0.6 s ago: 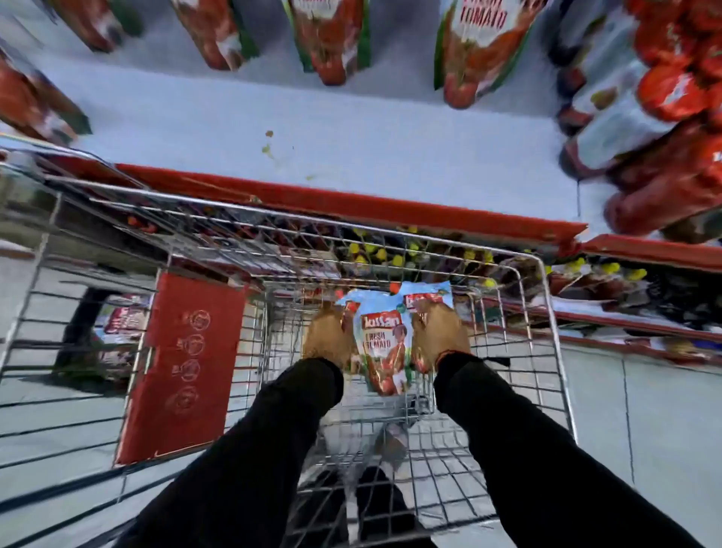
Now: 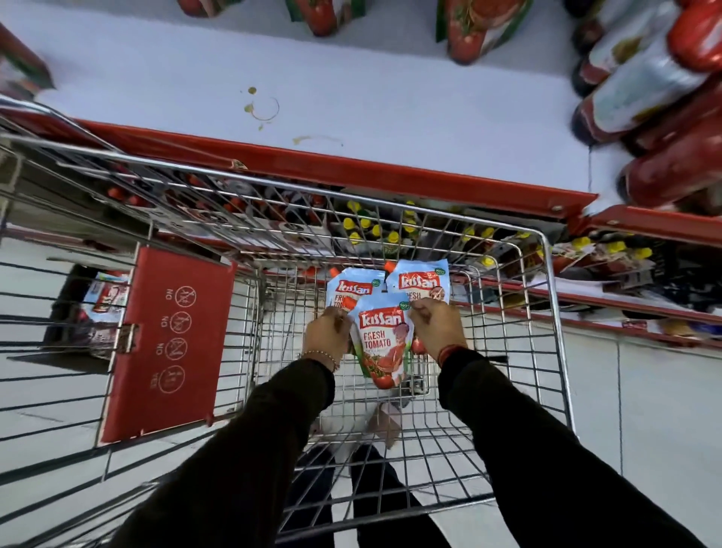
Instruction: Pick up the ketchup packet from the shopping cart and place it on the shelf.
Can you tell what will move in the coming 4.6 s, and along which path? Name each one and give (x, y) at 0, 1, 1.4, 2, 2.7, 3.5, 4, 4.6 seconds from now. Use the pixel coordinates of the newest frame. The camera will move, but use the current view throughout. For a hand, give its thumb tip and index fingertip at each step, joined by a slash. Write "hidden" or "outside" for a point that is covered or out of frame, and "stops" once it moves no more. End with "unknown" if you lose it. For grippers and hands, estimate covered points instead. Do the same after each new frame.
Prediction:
Kissan tomato ketchup pouch: (381, 340) (230, 159) (157, 39) (161, 72) (124, 62) stops
Kissan tomato ketchup pouch: (351, 297) (351, 297) (351, 297) (351, 297) (351, 297) (351, 311) (343, 308) (308, 178)
left hand: (348, 314)/(340, 320) outside outside outside (273, 274)/(281, 256) (321, 312)/(323, 308) (308, 300)/(312, 300) (209, 161)/(223, 158)
right hand: (411, 314)/(411, 309) (188, 58)/(195, 66) outside outside (348, 292)/(357, 282) (371, 310)/(375, 308) (370, 311)/(368, 312) (370, 183)/(369, 171)

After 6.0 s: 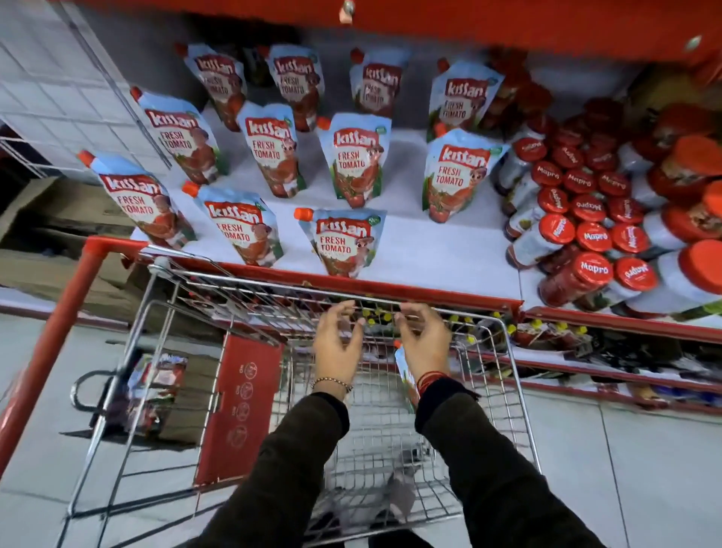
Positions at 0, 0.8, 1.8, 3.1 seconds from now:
Kissan tomato ketchup pouch: (405, 373) (421, 375) (433, 359) (462, 259)
left hand: (360, 320)/(354, 304) (395, 374)/(393, 371) (398, 357)/(396, 357) (420, 253)/(417, 241)
right hand: (398, 316)/(399, 309) (445, 368)/(444, 361) (470, 358)/(469, 351) (499, 261)/(502, 250)

